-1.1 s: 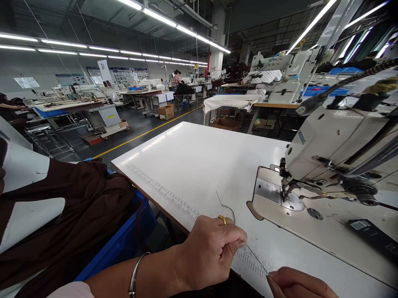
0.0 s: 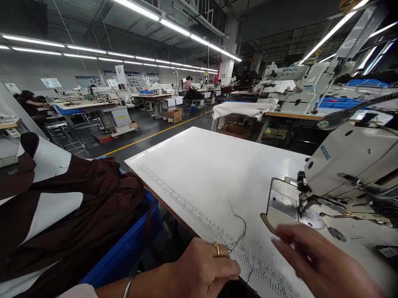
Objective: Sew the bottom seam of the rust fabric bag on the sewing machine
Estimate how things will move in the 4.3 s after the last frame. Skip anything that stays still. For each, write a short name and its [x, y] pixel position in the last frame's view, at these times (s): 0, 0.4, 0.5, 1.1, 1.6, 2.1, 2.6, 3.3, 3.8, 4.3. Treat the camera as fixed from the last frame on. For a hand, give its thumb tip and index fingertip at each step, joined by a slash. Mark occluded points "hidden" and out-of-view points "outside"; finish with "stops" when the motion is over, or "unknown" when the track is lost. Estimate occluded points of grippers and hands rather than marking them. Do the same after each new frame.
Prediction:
needle with dark thread: [241, 235] [227, 232] [228, 235] [229, 225] [220, 219] [212, 215] [211, 218] [206, 236] [205, 239] [215, 236]
left hand: [235, 270]/[235, 280] outside outside [212, 208]/[217, 213] [224, 199]/[219, 199] [212, 197]/[211, 200] [206, 209]/[206, 213] [198, 235]/[202, 239] [199, 234]/[199, 235] [214, 232]/[209, 233]
right hand: [260, 231]/[264, 233] [230, 205]/[234, 210] [231, 207]/[233, 211] [246, 204]/[244, 209] [245, 207]/[241, 208] [220, 196]/[220, 199] [223, 212]/[216, 218] [220, 237]/[213, 245] [218, 240]/[211, 248] unknown

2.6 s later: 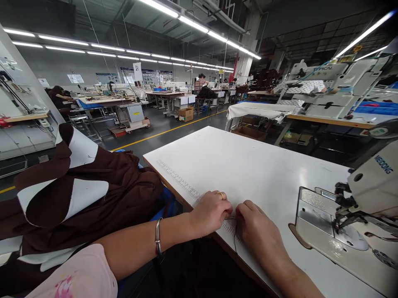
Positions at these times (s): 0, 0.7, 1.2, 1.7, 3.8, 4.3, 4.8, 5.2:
needle with dark thread: [234, 222] [231, 240] [230, 243] [248, 242] hidden outside outside outside
left hand: [229, 213]/[228, 217] [222, 237]/[226, 243] [224, 237]/[222, 238] [247, 238]/[240, 238] outside outside outside outside
right hand: [247, 218]/[239, 222] [246, 243]/[238, 251] [244, 246]/[236, 253] unknown

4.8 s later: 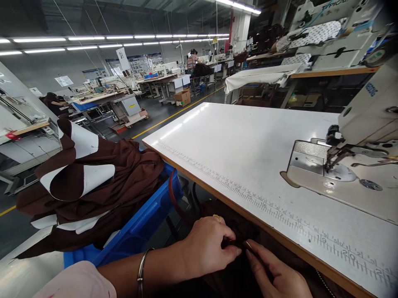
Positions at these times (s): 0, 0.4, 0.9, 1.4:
left hand: [238, 249]/[236, 245] [234, 247]/[237, 251] [235, 241]/[232, 242] [228, 256]/[232, 240]

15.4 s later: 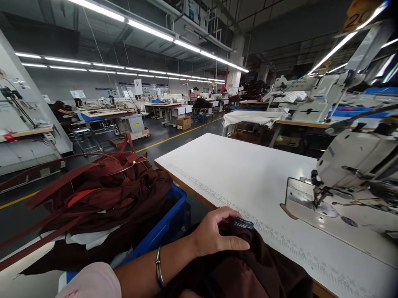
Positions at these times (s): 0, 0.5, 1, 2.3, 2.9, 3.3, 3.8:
dark rust-brown fabric bag: [243, 269] [244, 268] [256, 269] [252, 267] [246, 262] stops
small black label: [244, 223] [249, 224] [259, 233] [255, 244] [248, 237] [247, 231] [250, 230]
left hand: [249, 245]/[244, 221] [255, 237]/[249, 234] [263, 243]/[258, 228] [250, 237]/[256, 242] [245, 230]/[249, 233] [245, 232]/[242, 227] [249, 233]/[246, 226]

